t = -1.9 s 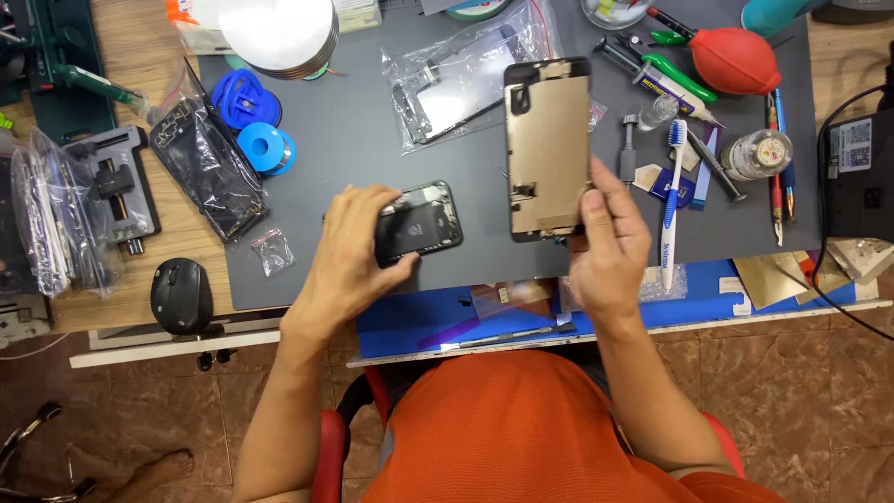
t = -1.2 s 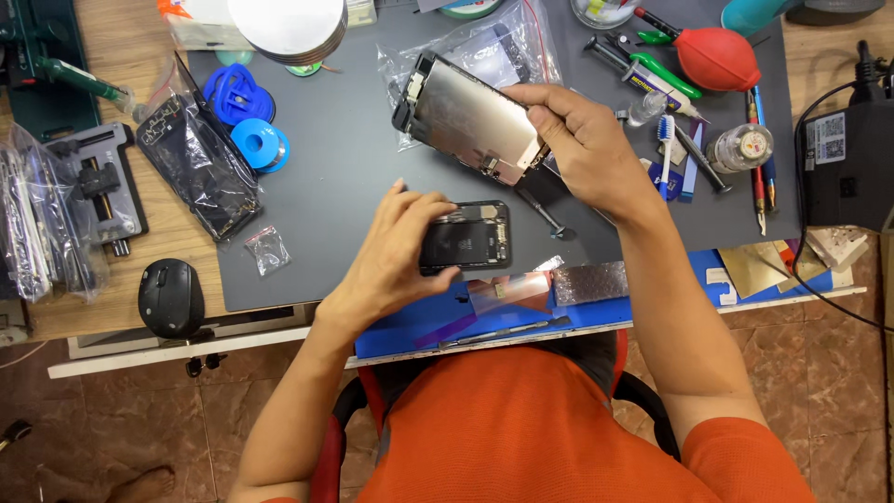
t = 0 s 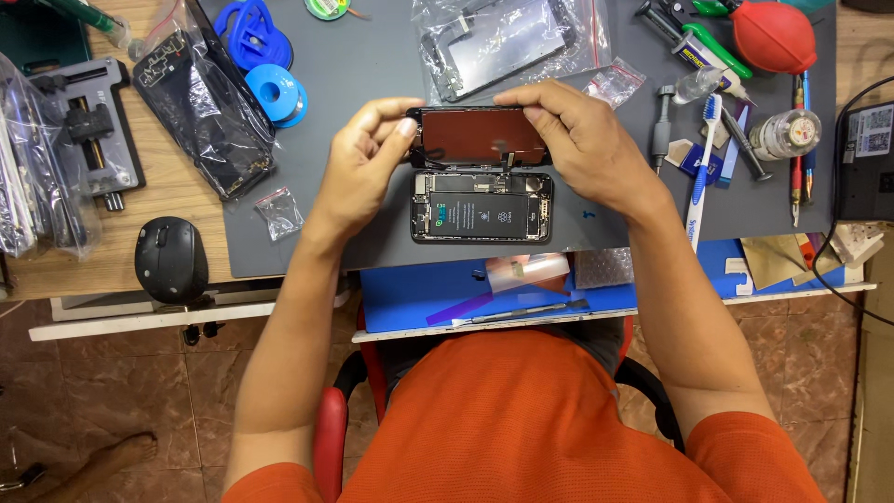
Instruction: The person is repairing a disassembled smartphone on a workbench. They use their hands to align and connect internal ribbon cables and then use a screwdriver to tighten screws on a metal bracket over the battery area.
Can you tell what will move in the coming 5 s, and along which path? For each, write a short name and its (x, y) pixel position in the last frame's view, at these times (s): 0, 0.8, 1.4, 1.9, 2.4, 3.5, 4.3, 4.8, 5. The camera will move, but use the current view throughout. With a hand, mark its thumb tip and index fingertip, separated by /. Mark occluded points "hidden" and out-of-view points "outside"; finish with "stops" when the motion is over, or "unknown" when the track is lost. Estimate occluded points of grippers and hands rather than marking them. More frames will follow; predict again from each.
left hand: (410, 125)/(421, 106) (470, 120)/(486, 110) (471, 134)/(492, 120) (472, 124)/(490, 114) (471, 124)/(490, 111) (469, 128)/(491, 120) stops
right hand: (532, 110)/(498, 102) (528, 191)/(525, 179) (520, 200)/(517, 180) (520, 198)/(509, 183) stops

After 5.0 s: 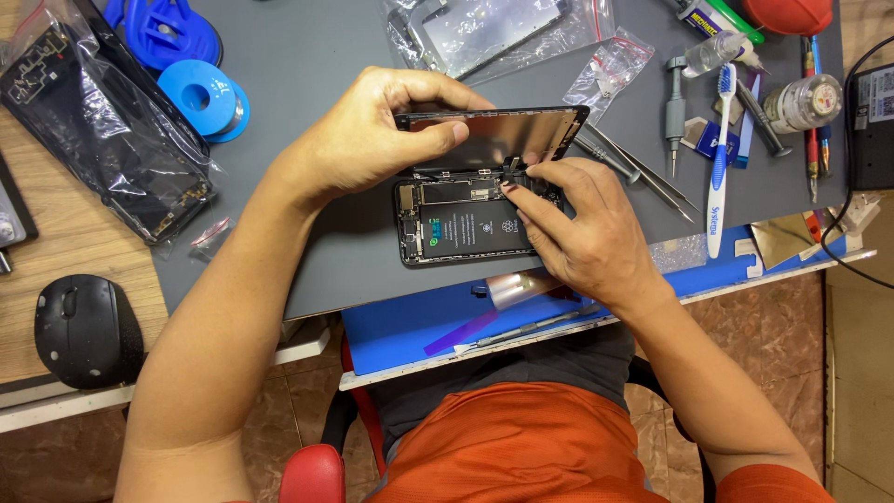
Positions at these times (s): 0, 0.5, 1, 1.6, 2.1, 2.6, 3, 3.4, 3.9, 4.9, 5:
right hand: (526, 206)/(512, 186) (526, 207)/(512, 186) (523, 206)/(511, 186) (512, 204)/(507, 190) (523, 211)/(506, 193) (529, 205)/(508, 185) (522, 215)/(505, 188) (523, 223)/(506, 191) (516, 223)/(503, 191) stops

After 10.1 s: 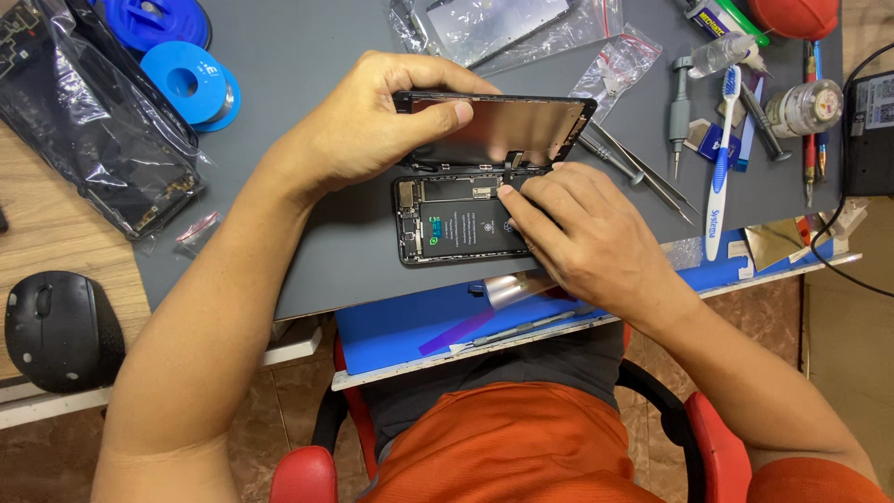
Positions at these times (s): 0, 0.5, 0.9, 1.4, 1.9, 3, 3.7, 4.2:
left hand: (468, 109)/(497, 98) (470, 112)/(498, 98) (472, 110)/(496, 100) (473, 112)/(496, 99) (473, 113)/(496, 99) (465, 76)/(420, 132) (460, 124)/(497, 112) (461, 94)/(479, 80)
right hand: (512, 215)/(506, 194) (526, 211)/(505, 189) (526, 215)/(511, 191) (537, 210)/(509, 187) (537, 213)/(508, 190) (432, 185)/(411, 172) (443, 195)/(411, 181) (565, 121)/(557, 102)

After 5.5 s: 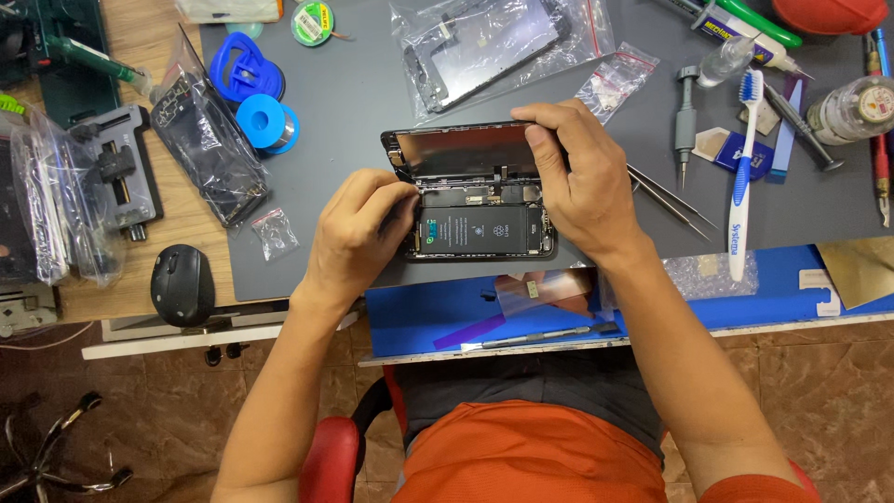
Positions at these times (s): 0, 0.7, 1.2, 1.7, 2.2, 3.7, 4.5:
left hand: (409, 192)/(412, 190) (411, 195)/(409, 196) (410, 193)/(413, 196) (407, 197)/(405, 189) (385, 178)/(393, 143) (410, 199)/(393, 151) (390, 197)/(396, 144)
right hand: (535, 125)/(514, 112) (534, 126)/(514, 119) (534, 129)/(514, 118) (531, 128)/(512, 120) (527, 130)/(515, 112) (412, 195)/(402, 196) (408, 197)/(409, 195)

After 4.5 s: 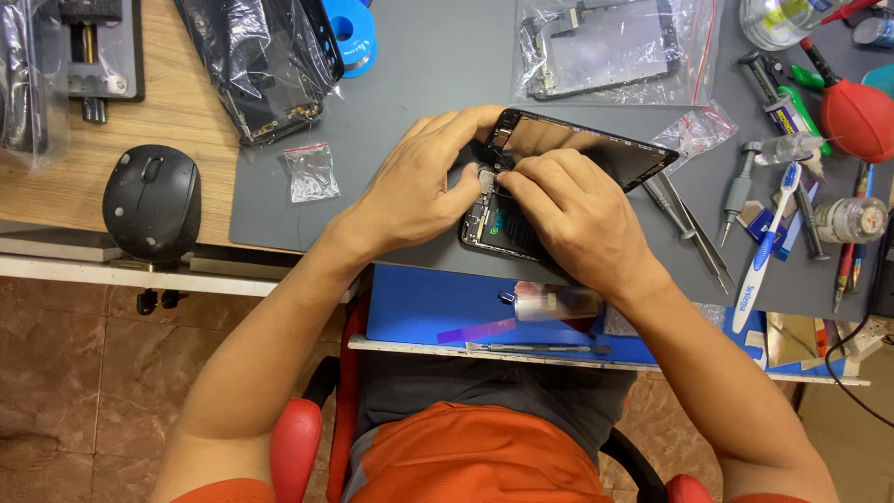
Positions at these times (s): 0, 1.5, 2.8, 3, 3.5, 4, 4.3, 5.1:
phone display panel with metal backing: (585, 145) (581, 170) stops
left hand: (475, 174)/(511, 120) (494, 166)/(511, 145) (487, 167)/(507, 152) stops
right hand: (515, 182)/(508, 179) (509, 208)/(506, 198) (506, 206)/(505, 195) (505, 201)/(503, 192) (505, 199)/(502, 190) (508, 196)/(501, 189) (503, 201)/(500, 194) (512, 206)/(506, 196)

